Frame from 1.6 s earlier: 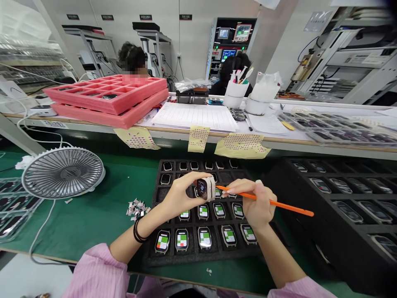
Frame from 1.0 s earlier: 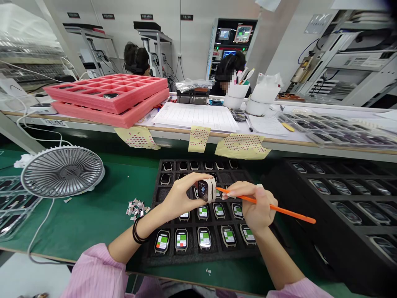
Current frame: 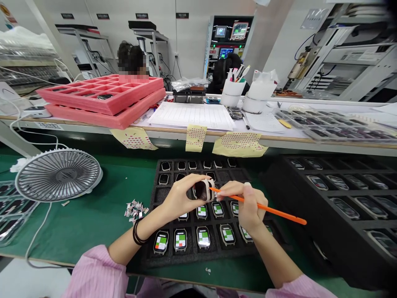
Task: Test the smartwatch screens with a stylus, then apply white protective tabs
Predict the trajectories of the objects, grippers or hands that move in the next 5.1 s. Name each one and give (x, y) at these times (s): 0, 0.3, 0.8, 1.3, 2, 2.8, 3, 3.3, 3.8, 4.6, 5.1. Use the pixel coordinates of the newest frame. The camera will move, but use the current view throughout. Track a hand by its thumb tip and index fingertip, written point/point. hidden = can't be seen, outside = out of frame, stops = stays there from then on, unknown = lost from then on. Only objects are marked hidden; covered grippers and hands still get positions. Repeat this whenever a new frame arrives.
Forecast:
orange stylus: (258, 205) (261, 197) (226, 182) (216, 182) (241, 169) (245, 179) (219, 180) (229, 173) (203, 189) (200, 189) (220, 174)
silver smartwatch: (201, 190) (200, 188) (200, 189) (196, 187) (192, 177) (225, 176) (225, 176) (225, 176) (225, 176) (225, 176) hidden
silver smartwatch: (211, 190) (210, 186) (209, 188) (204, 184) (222, 167) (239, 177) stops
silver smartwatch: hidden hidden hidden hidden hidden hidden hidden (179, 193) (179, 193) (190, 170) (190, 177)
silver smartwatch: hidden hidden hidden hidden (197, 192) (197, 192) (197, 192) (197, 192) (197, 192) (194, 192) (205, 173)
left hand: (207, 196)/(211, 179) (206, 194)/(210, 177) (207, 194)/(208, 178) (201, 194)/(200, 180) (198, 187)/(195, 171) (217, 178)/(212, 173) (195, 188)/(191, 189) (175, 196)/(174, 195) (178, 200)/(179, 191) (193, 176)/(194, 160) (192, 172)/(197, 167)
right hand: (244, 186)/(219, 196) (248, 182)/(224, 182) (211, 188)/(219, 183) (205, 184)/(209, 182) (225, 166)/(234, 169) (233, 174)/(238, 179) (215, 181)/(220, 182) (223, 174)/(227, 175) (200, 187)/(196, 187) (193, 185)/(191, 186) (202, 175)/(204, 167)

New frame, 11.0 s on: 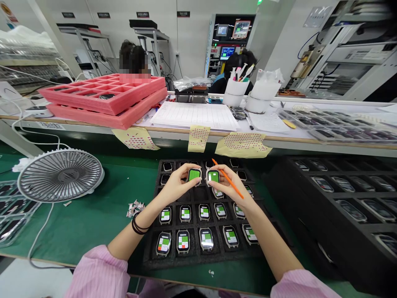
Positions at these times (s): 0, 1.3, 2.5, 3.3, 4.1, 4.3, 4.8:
orange stylus: (228, 178) (226, 183) (239, 179) (259, 199) (256, 204) (255, 203) (229, 182)
silver smartwatch: (194, 175) (200, 184) (199, 187) (201, 187) (201, 189) (201, 187) (200, 184)
silver smartwatch: (213, 177) (208, 183) (210, 185) (210, 185) (211, 187) (211, 185) (209, 181)
left hand: (201, 179)/(200, 170) (200, 188)/(209, 175) (203, 191)/(210, 175) (203, 192)/(209, 174) (203, 194)/(211, 176) (203, 193)/(211, 175) (205, 190)/(208, 173)
right hand: (209, 183)/(211, 172) (207, 186)/(203, 171) (230, 172)/(216, 166) (256, 184)/(232, 198) (250, 188)/(227, 202) (254, 188)/(229, 199) (207, 184)/(222, 183)

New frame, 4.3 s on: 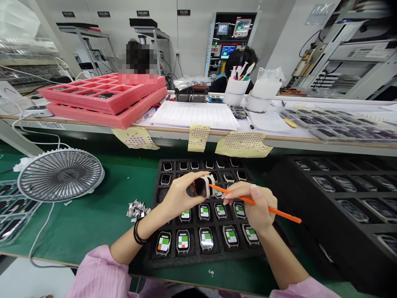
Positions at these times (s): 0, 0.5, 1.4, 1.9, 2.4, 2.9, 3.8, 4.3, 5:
orange stylus: (255, 203) (229, 181) (218, 180) (192, 182) (235, 183) (237, 188) (234, 169) (231, 174) (232, 175)
silver smartwatch: (200, 187) (200, 184) (178, 184) (165, 194) stops
silver smartwatch: (211, 185) (209, 181) (202, 189) (183, 196) stops
silver smartwatch: (218, 193) (218, 193) (218, 193) (218, 193) (218, 193) (219, 192) (202, 169) (201, 174) (202, 174)
silver smartwatch: (233, 192) (233, 192) (233, 192) (233, 192) (233, 192) (232, 192) (220, 171) (216, 173) (217, 175)
left hand: (203, 192)/(210, 175) (204, 189)/(208, 172) (186, 195)/(183, 177) (172, 196)/(172, 185) (219, 199)/(215, 189) (218, 200)/(217, 189) (206, 175)/(204, 161) (202, 170)/(205, 166) (203, 171)/(205, 166)
right hand: (254, 188)/(228, 199) (207, 184)/(222, 183) (200, 180)/(213, 183) (186, 184)/(191, 188) (232, 181)/(230, 181) (229, 183)/(228, 186) (219, 167)/(218, 163) (218, 174)/(215, 167) (216, 174)/(214, 169)

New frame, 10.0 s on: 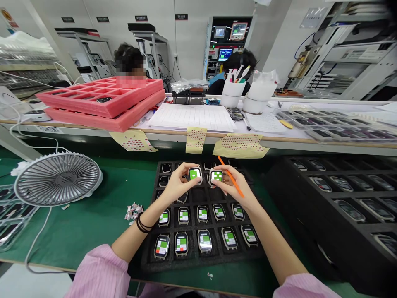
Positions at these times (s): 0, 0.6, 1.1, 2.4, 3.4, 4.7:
orange stylus: (231, 176) (231, 177) (231, 176) (232, 177) (228, 177) (223, 185)
silver smartwatch: (195, 175) (193, 175) (200, 172) (196, 175) (198, 176) (204, 191)
silver smartwatch: (216, 176) (218, 179) (215, 176) (217, 177) (211, 178) (212, 190)
left hand: (201, 178)/(198, 169) (199, 171)/(198, 169) (201, 178)/(203, 164) (200, 175)/(199, 167) (201, 185)/(202, 167) (208, 196)/(213, 182)
right hand: (212, 181)/(214, 172) (214, 177)/(215, 174) (216, 177)/(213, 170) (215, 175)/(215, 171) (216, 175)/(209, 170) (208, 197)/(204, 180)

